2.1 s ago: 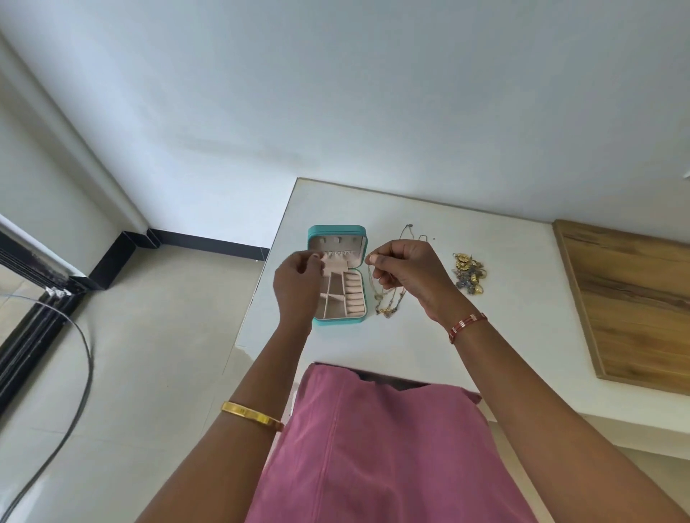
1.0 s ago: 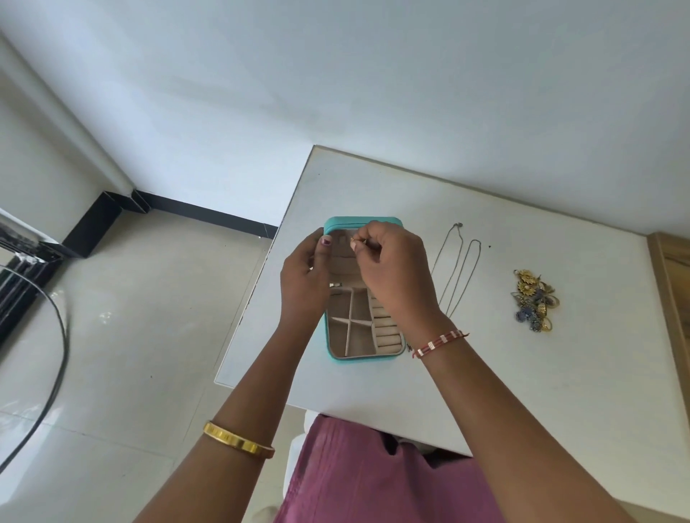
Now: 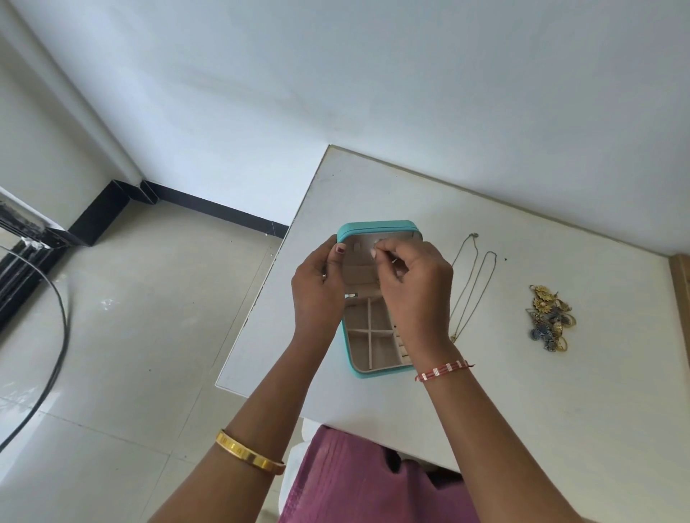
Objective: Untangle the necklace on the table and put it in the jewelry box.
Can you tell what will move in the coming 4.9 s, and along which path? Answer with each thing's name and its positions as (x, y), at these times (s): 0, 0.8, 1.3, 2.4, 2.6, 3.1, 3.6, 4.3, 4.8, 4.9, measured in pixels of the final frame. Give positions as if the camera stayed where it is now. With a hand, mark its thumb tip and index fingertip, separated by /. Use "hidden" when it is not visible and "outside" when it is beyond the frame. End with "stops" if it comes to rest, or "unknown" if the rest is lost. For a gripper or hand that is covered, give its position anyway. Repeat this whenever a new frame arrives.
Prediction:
teal jewelry box: (371, 295) (374, 298) (378, 298) (383, 306) (383, 307) (375, 308) stops
necklace with gold pendant: (376, 271) (378, 273) (379, 273) (383, 283) stops
thin necklace with dark pendant: (477, 293) (477, 293) (477, 293) (477, 293) (477, 293) (477, 293) (477, 293) (477, 321) (493, 359) (488, 381)
left hand: (334, 243)/(344, 231) (331, 251)/(338, 236) (331, 248)/(339, 236) (335, 275)/(345, 252) (334, 287)/(345, 262) (351, 324)/(369, 306) (423, 358)/(448, 345) (444, 375)/(466, 361) (465, 381)/(472, 360) (487, 378)/(513, 358)
right hand: (379, 247)/(377, 247) (388, 238)/(383, 239) (391, 257)/(396, 247) (412, 296)/(410, 285) (416, 300)/(416, 287) (459, 336)/(457, 323) (452, 364)/(446, 341) (472, 381)/(469, 370) (499, 381)/(499, 383) (518, 380)/(517, 381)

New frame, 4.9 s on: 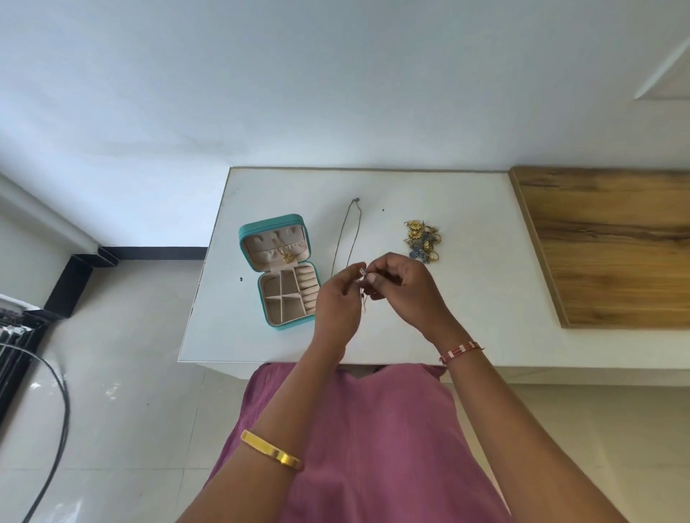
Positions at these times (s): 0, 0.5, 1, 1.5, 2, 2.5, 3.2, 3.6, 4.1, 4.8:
thin necklace with dark pendant: (363, 289) (379, 276) (379, 272) (370, 332) (371, 335) (397, 371) (375, 362) (376, 311) (376, 311) (355, 302)
left hand: (355, 284)/(370, 266) (368, 278)/(381, 276) (283, 271)/(291, 299) (348, 271)/(375, 284) (301, 248)/(350, 253) (315, 273)/(348, 258) (320, 263)/(357, 291) (291, 275)/(323, 277) (325, 301)/(367, 284) (357, 301)/(385, 377)
right hand: (370, 277)/(365, 276) (404, 231)/(401, 235) (467, 253)/(467, 258) (405, 318)/(404, 321) (351, 335)/(346, 352) (360, 269)/(325, 274) (403, 258)/(374, 301) (464, 223)/(440, 257) (446, 219)/(415, 230) (406, 265)/(369, 202)

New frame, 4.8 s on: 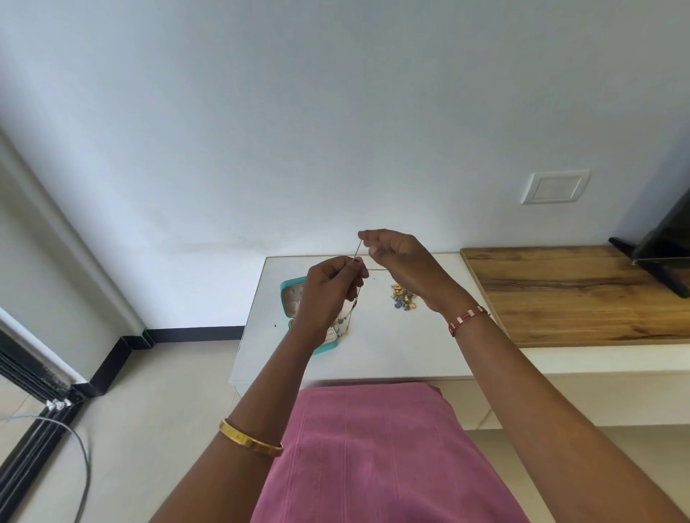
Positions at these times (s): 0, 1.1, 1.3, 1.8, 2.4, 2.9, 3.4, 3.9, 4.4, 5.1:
thin necklace with dark pendant: (356, 284) (357, 305) (372, 309) (377, 307) (351, 304) (356, 299) (351, 303) (331, 310) (333, 306) (316, 290)
left hand: (356, 260)/(367, 279) (344, 274)/(358, 279) (345, 278)/(351, 282) (365, 274)/(375, 292) (337, 264)/(338, 287) (340, 281)/(347, 298) (324, 281)/(331, 292) (312, 298)/(324, 303) (300, 300)/(307, 298) (288, 285)/(289, 279)
right hand: (372, 247)/(358, 232) (365, 279)/(363, 285) (366, 278)/(365, 284) (365, 277)/(362, 284) (351, 281)/(372, 301) (374, 272)/(376, 280) (357, 281)/(357, 288) (337, 292)/(334, 292) (321, 288)/(320, 288) (310, 278)/(308, 279)

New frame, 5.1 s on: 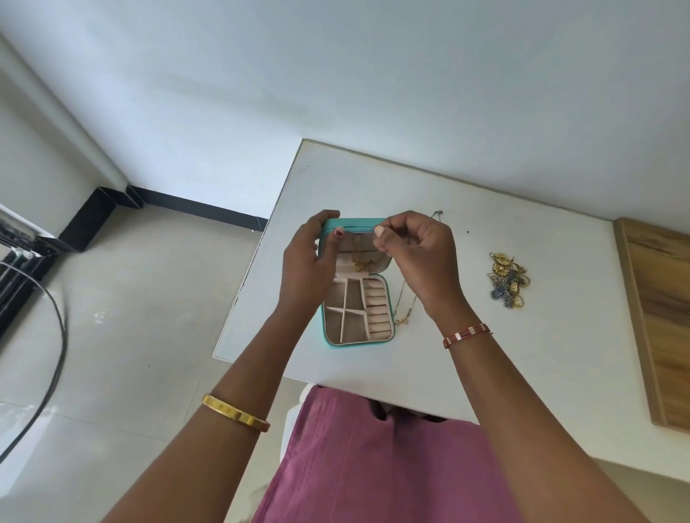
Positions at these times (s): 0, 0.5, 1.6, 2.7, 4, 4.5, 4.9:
thin necklace with dark pendant: (384, 254) (372, 252) (372, 248) (384, 252) stops
thin necklace with lettered pendant: (412, 286) (412, 286) (412, 286) (412, 286) (412, 286) (438, 278) (440, 281)
left hand: (335, 228)/(338, 214) (328, 220)/(335, 212) (334, 224)/(340, 213) (324, 232)/(322, 212) (405, 310)/(425, 304) (412, 318)/(429, 312) (422, 324)/(437, 320)
right hand: (380, 230)/(377, 231) (377, 226)/(376, 227) (383, 227)/(382, 227) (412, 253)/(410, 246) (428, 333)/(426, 328) (441, 339)/(440, 335) (447, 327)/(443, 315)

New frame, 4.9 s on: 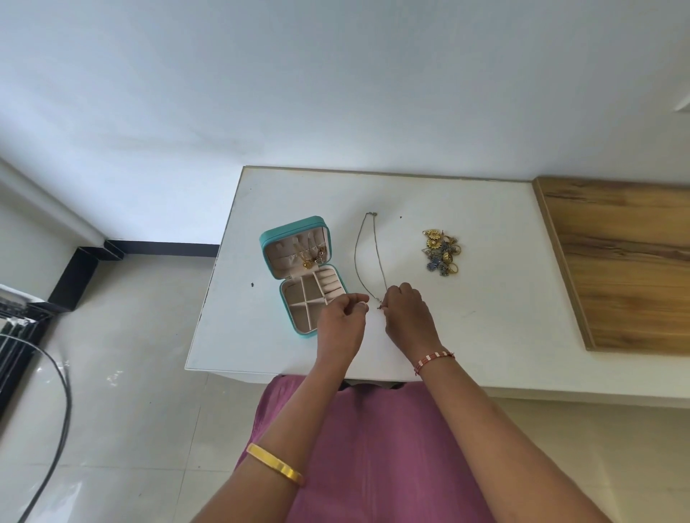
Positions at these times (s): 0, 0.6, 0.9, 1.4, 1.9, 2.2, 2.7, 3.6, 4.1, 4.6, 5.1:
thin necklace with lettered pendant: (371, 264) (377, 267) (380, 263) (381, 315) (386, 403) (394, 349) (406, 343) (414, 398) (413, 384) (401, 358) (352, 388)
left hand: (360, 304)/(371, 298) (367, 310)/(373, 302) (368, 288)/(374, 288) (375, 277)/(380, 269) (363, 298)/(369, 283) (274, 293)/(285, 272) (302, 355)/(323, 333) (311, 252)/(353, 285) (362, 278)/(401, 296) (421, 286)/(470, 353) (358, 267)/(418, 301)
right hand: (393, 305)/(389, 296) (389, 304)/(385, 297) (375, 291)/(375, 286) (389, 283)/(373, 264) (403, 296)/(412, 325) (493, 260)/(520, 315) (527, 197)/(496, 209) (482, 246)/(491, 275) (608, 105)/(513, 33) (477, 202)/(446, 78) (430, 308)/(392, 296)

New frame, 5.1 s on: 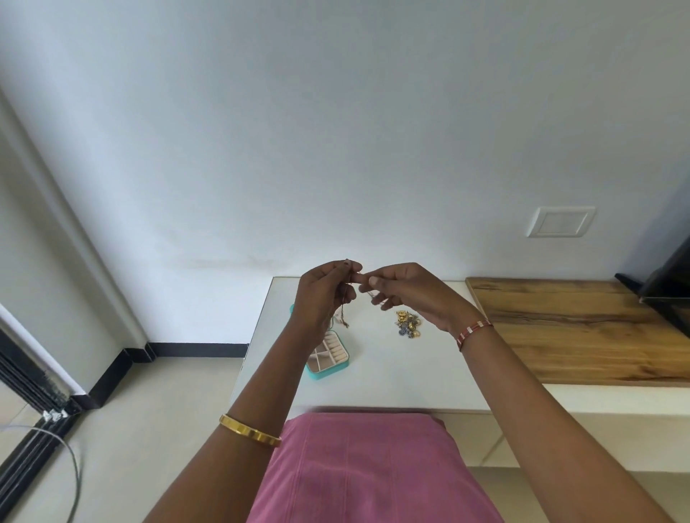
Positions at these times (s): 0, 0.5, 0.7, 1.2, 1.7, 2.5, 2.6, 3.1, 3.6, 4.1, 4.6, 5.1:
thin necklace with lettered pendant: (346, 300) (361, 313) (362, 311) (370, 311) (362, 303) (341, 334) (337, 336) (314, 326) (310, 332) (301, 325) (302, 328) (304, 333)
left hand: (346, 266)/(362, 269) (350, 271)/(364, 272) (348, 281)/(357, 286) (361, 276)/(371, 291) (343, 267)/(349, 280) (326, 316)/(336, 322) (322, 322)/(332, 327) (289, 319)/(295, 314) (292, 325)/(295, 310) stops
right hand: (370, 280)/(358, 280) (360, 285)/(362, 290) (367, 281)/(365, 284) (370, 280)/(371, 285) (363, 276)/(365, 289) (345, 312)/(342, 315) (340, 315)/(338, 318) (311, 314)/(310, 316) (299, 313)/(298, 315) (301, 311)/(300, 310) (304, 310)/(304, 308) (313, 314)/(314, 313)

